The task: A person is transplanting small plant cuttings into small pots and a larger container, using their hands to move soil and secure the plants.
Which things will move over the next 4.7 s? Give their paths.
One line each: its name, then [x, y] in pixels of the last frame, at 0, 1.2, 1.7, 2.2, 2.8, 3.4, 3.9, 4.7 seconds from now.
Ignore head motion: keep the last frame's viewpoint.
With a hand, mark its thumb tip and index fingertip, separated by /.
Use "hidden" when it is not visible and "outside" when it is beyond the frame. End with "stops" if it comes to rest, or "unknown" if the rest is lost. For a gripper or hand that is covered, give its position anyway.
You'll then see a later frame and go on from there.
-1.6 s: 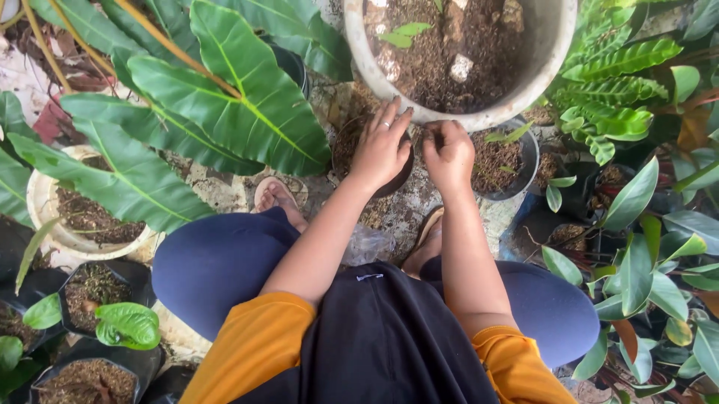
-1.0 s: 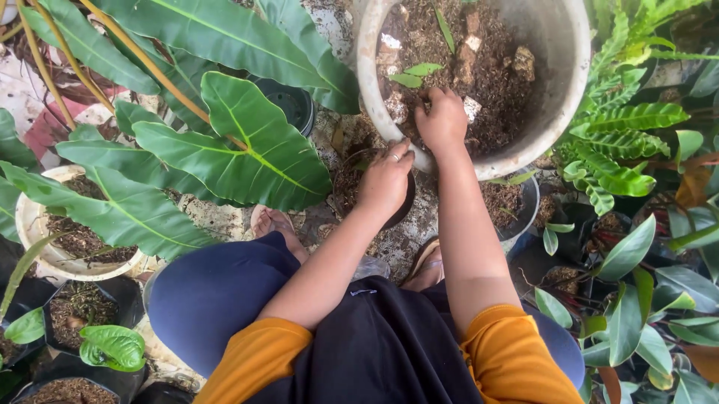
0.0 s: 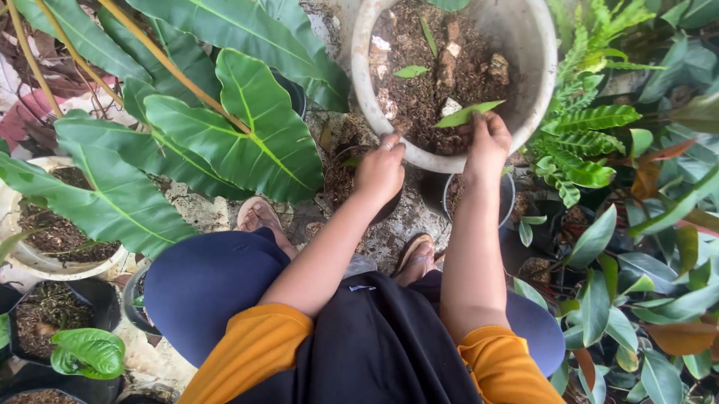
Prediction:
small green leaf cutting: [469, 113] [397, 151] [416, 133] [419, 128] [420, 130] [408, 132] [407, 157] [361, 228]
left hand: [399, 161]/[404, 149] [397, 156]/[403, 152] [416, 136]/[422, 131] [417, 138]/[419, 138] [416, 140]/[419, 140] [410, 141]/[414, 137] [411, 164]/[411, 164] [360, 230]/[360, 223]
right hand: [479, 115]/[472, 113] [471, 154]/[477, 148] [458, 127]/[457, 126] [458, 109]/[458, 88] [461, 111]/[460, 110] [471, 108]/[486, 100] [474, 120]/[481, 115] [395, 210]/[393, 202]

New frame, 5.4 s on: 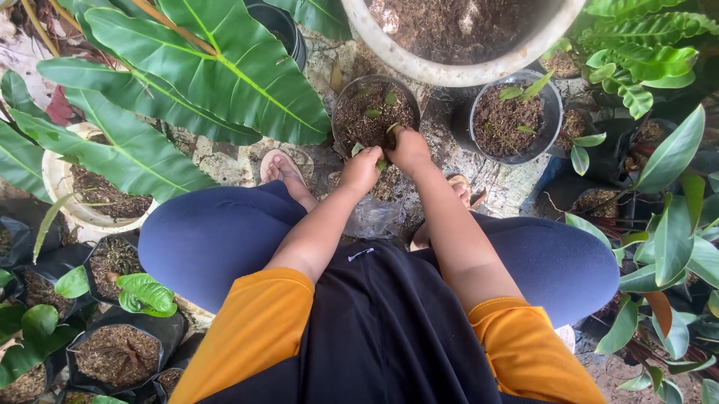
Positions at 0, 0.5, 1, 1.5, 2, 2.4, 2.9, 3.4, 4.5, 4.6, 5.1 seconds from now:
small green leaf cutting: [368, 156] [359, 150] stops
left hand: [374, 166]/[381, 160] [378, 166]/[379, 160] [383, 163]/[378, 157] [382, 158]/[377, 154] [382, 157]/[379, 157] [387, 159]/[379, 157] [379, 160]/[379, 158] [379, 159]/[379, 158] [396, 180]/[390, 178] [411, 160]/[403, 157] [408, 86]/[408, 58]
right hand: [385, 155]/[394, 143] [394, 148]/[392, 146] [396, 154]/[398, 152] [400, 165]/[397, 162] [397, 174]/[387, 162] [397, 175]/[388, 166] [402, 165]/[390, 149] [401, 165]/[387, 148] [406, 152]/[406, 145] [411, 141]/[409, 133] [439, 57]/[446, 49]

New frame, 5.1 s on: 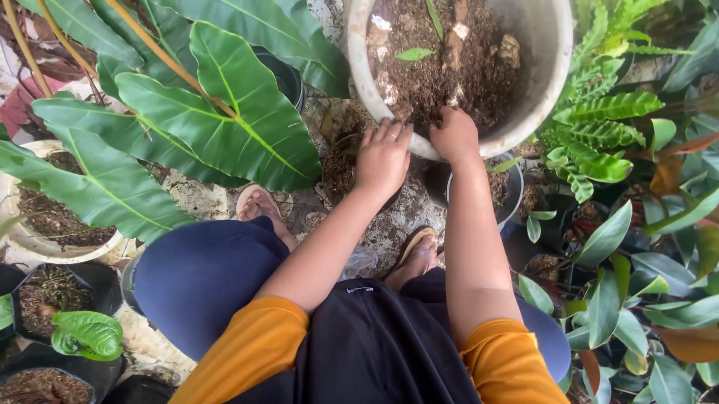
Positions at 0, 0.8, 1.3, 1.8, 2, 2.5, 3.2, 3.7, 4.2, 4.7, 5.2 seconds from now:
left hand: [406, 151]/[409, 127] [409, 155]/[416, 142] [408, 150]/[416, 141] [401, 164]/[405, 142] [394, 184]/[397, 169] [355, 224]/[349, 230] [353, 211]/[353, 213] [352, 206]/[352, 203] [352, 208]/[352, 202] [350, 226]/[359, 209] [354, 221]/[360, 211]
right hand: [431, 124]/[437, 117] [434, 110]/[440, 97] [448, 105]/[447, 91] [484, 103]/[488, 92] [484, 112]/[483, 103] [422, 201]/[421, 191] [368, 210]/[368, 200] [370, 203]/[379, 196] [376, 206]/[385, 198] [382, 217]/[379, 211] [379, 219]/[370, 212]

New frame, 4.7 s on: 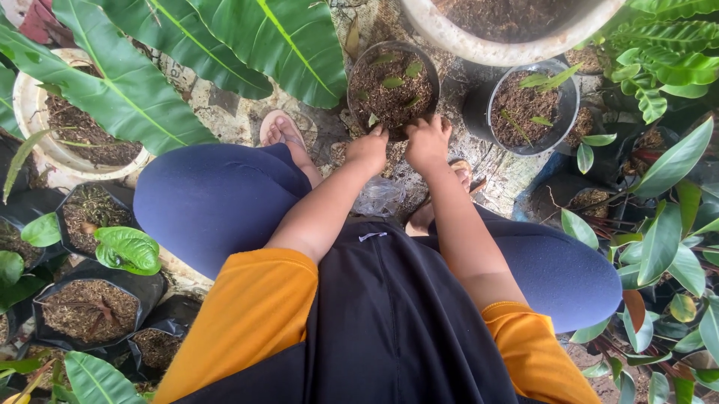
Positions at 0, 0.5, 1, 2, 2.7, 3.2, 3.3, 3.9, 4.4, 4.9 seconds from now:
right hand: [412, 143]/[408, 137] [408, 145]/[398, 138] [406, 144]/[396, 140] [414, 139]/[401, 130] [417, 135]/[404, 130] [413, 138]/[401, 132] [416, 137]/[405, 127] [418, 134]/[400, 125] [416, 138]/[404, 136] [412, 142]/[399, 141]

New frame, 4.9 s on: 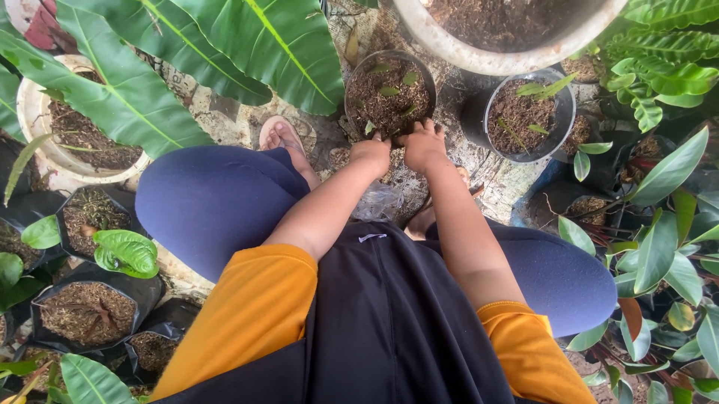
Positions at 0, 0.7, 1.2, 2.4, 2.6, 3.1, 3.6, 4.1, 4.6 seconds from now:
left hand: [379, 156]/[386, 144] [373, 157]/[378, 144] [362, 157]/[366, 149] [356, 141]/[353, 125] [359, 152]/[359, 142] [352, 134]/[346, 141] [360, 118]/[352, 115] [354, 123]/[350, 112] [352, 121]/[349, 112]
right hand: [410, 148]/[398, 147] [414, 149]/[406, 146] [410, 153]/[401, 143] [403, 157]/[394, 148] [404, 160]/[398, 149] [425, 143]/[432, 138] [409, 142]/[413, 143] [478, 138]/[461, 144] [499, 152]/[486, 145]

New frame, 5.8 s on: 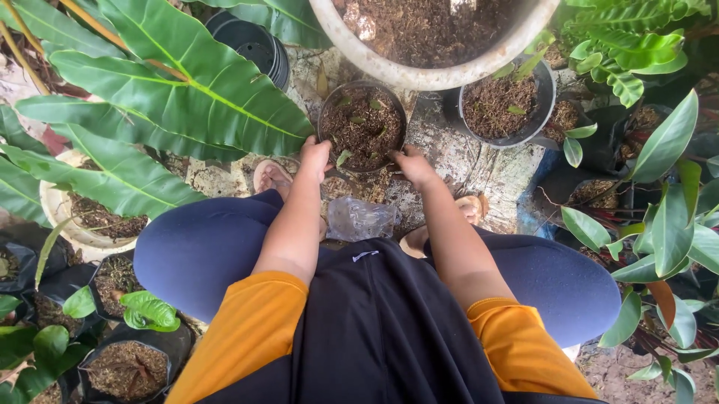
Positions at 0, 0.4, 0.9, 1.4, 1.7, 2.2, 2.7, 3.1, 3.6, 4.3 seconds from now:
small black pot with cuttings: [362, 126] [368, 131] [417, 158] [452, 182] [478, 186] [495, 182] [516, 183] stops
left hand: [328, 145]/[323, 137] [336, 149]/[331, 140] [388, 184]/[378, 172] [418, 210]/[414, 213] [443, 204]/[434, 199] [460, 200]/[448, 177] [474, 205]/[467, 177] [457, 195]/[457, 186] [401, 157]/[397, 150] [55, 227]/[49, 214]
right hand: [400, 152]/[403, 149] [388, 159]/[390, 157] [454, 180]/[452, 176] [488, 196]/[486, 196] [514, 199]/[515, 186] [532, 192]/[534, 176] [557, 184]/[558, 174] [568, 175]/[564, 173] [413, 141]/[410, 126] [377, 109]/[382, 47]

